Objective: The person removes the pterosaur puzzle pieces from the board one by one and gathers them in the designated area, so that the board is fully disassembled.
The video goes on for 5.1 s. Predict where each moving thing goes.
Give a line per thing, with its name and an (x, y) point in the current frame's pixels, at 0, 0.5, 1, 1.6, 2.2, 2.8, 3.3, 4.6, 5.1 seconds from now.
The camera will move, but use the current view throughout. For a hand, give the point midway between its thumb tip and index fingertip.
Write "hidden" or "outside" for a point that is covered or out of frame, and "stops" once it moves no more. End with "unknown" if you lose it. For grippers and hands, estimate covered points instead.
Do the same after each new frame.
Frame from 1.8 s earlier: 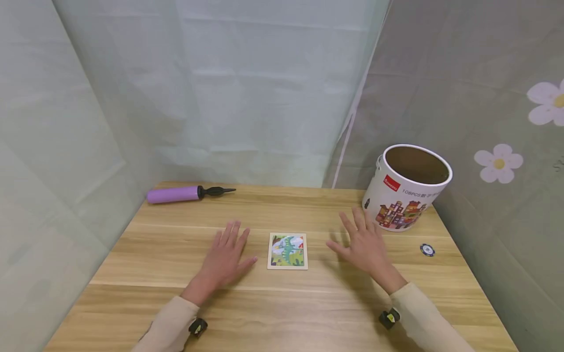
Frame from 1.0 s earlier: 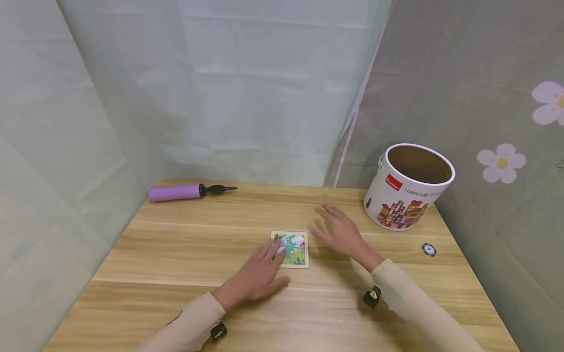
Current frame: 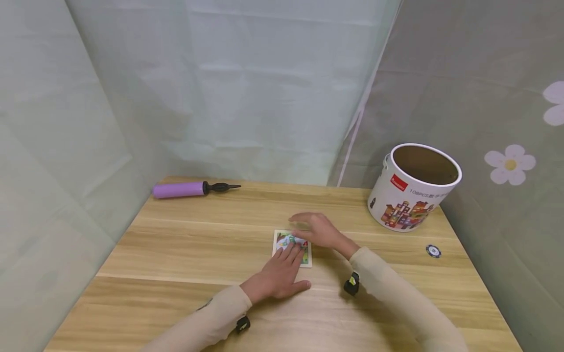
white puzzle piece with brown branch: (282, 237) (282, 237) (282, 237) (282, 237) (281, 237) (282, 238) (286, 237) (329, 238) (329, 239)
right hand: (281, 227) (272, 230) (270, 235) (269, 235) (268, 235) (269, 234) (272, 228) (318, 232) (317, 235)

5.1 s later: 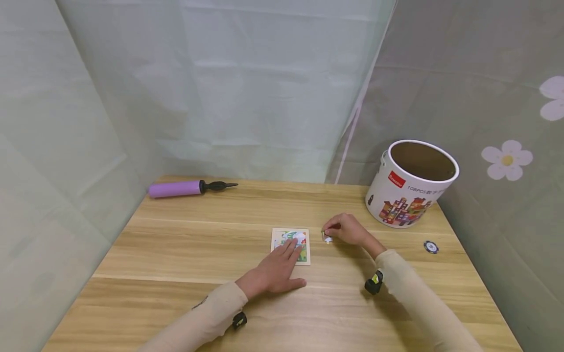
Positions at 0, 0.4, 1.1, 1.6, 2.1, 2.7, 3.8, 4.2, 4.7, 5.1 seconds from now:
green and pale blue puzzle piece: (291, 236) (291, 236) (291, 236) (291, 236) (290, 236) (290, 237) (289, 236) (290, 235) (309, 231) (329, 233)
right hand: (315, 233) (311, 227) (287, 227) (275, 233) (273, 236) (274, 237) (277, 233) (277, 229) (299, 225) (319, 228)

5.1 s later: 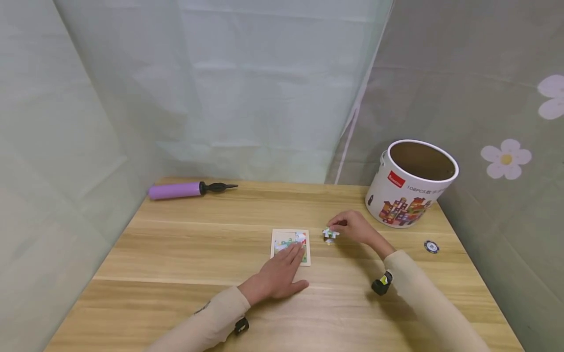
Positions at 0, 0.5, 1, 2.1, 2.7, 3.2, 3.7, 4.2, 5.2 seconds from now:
green and pale blue puzzle piece: (330, 234) (343, 238) (342, 239) hidden hidden (344, 239) stops
white puzzle piece with red spot: (300, 238) (300, 238) (300, 238) (300, 238) (300, 238) (301, 238) (301, 237) (303, 235) (346, 237)
right hand: (319, 228) (333, 235) (332, 234) (295, 232) (287, 237) (286, 241) (288, 237) (294, 229) (335, 230)

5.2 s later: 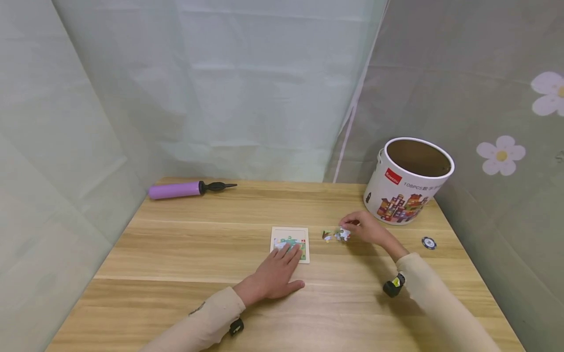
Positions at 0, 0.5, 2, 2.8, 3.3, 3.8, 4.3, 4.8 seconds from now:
white puzzle piece with red spot: (345, 234) (356, 238) hidden (359, 237) stops
right hand: (333, 228) (345, 233) (313, 228) (279, 231) (269, 236) (267, 240) stops

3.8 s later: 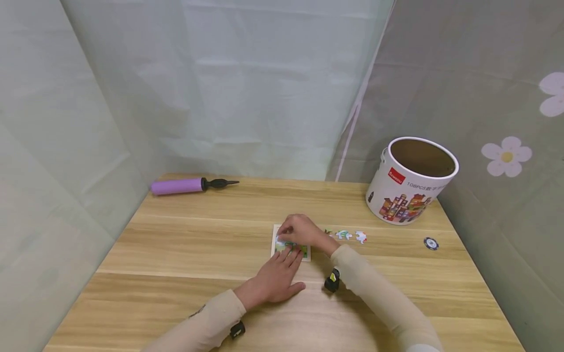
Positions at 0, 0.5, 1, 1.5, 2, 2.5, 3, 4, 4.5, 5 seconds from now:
pale blue and white puzzle piece: (280, 242) (281, 241) (281, 241) (281, 241) (281, 240) (280, 240) (304, 233) (331, 249) stops
right hand: (268, 238) (268, 240) (268, 239) (268, 239) (268, 237) (267, 235) (291, 228) (317, 245) (317, 246) (314, 236)

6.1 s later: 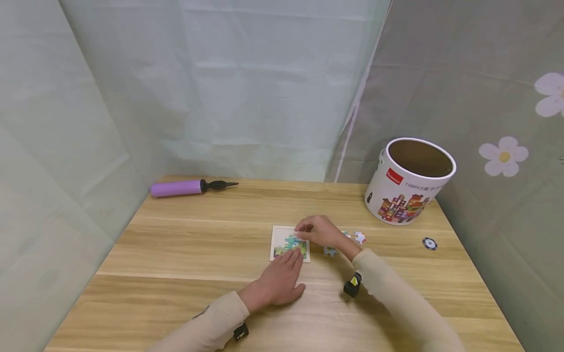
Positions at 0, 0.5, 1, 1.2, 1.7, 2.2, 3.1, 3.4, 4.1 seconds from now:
teal puzzle piece: (291, 242) (291, 242) (291, 243) (291, 244) (291, 244) (290, 243) (309, 235) (323, 237) (343, 250)
right hand: (286, 234) (278, 235) (277, 240) (276, 241) (279, 240) (279, 240) (301, 227) (314, 230) (334, 242)

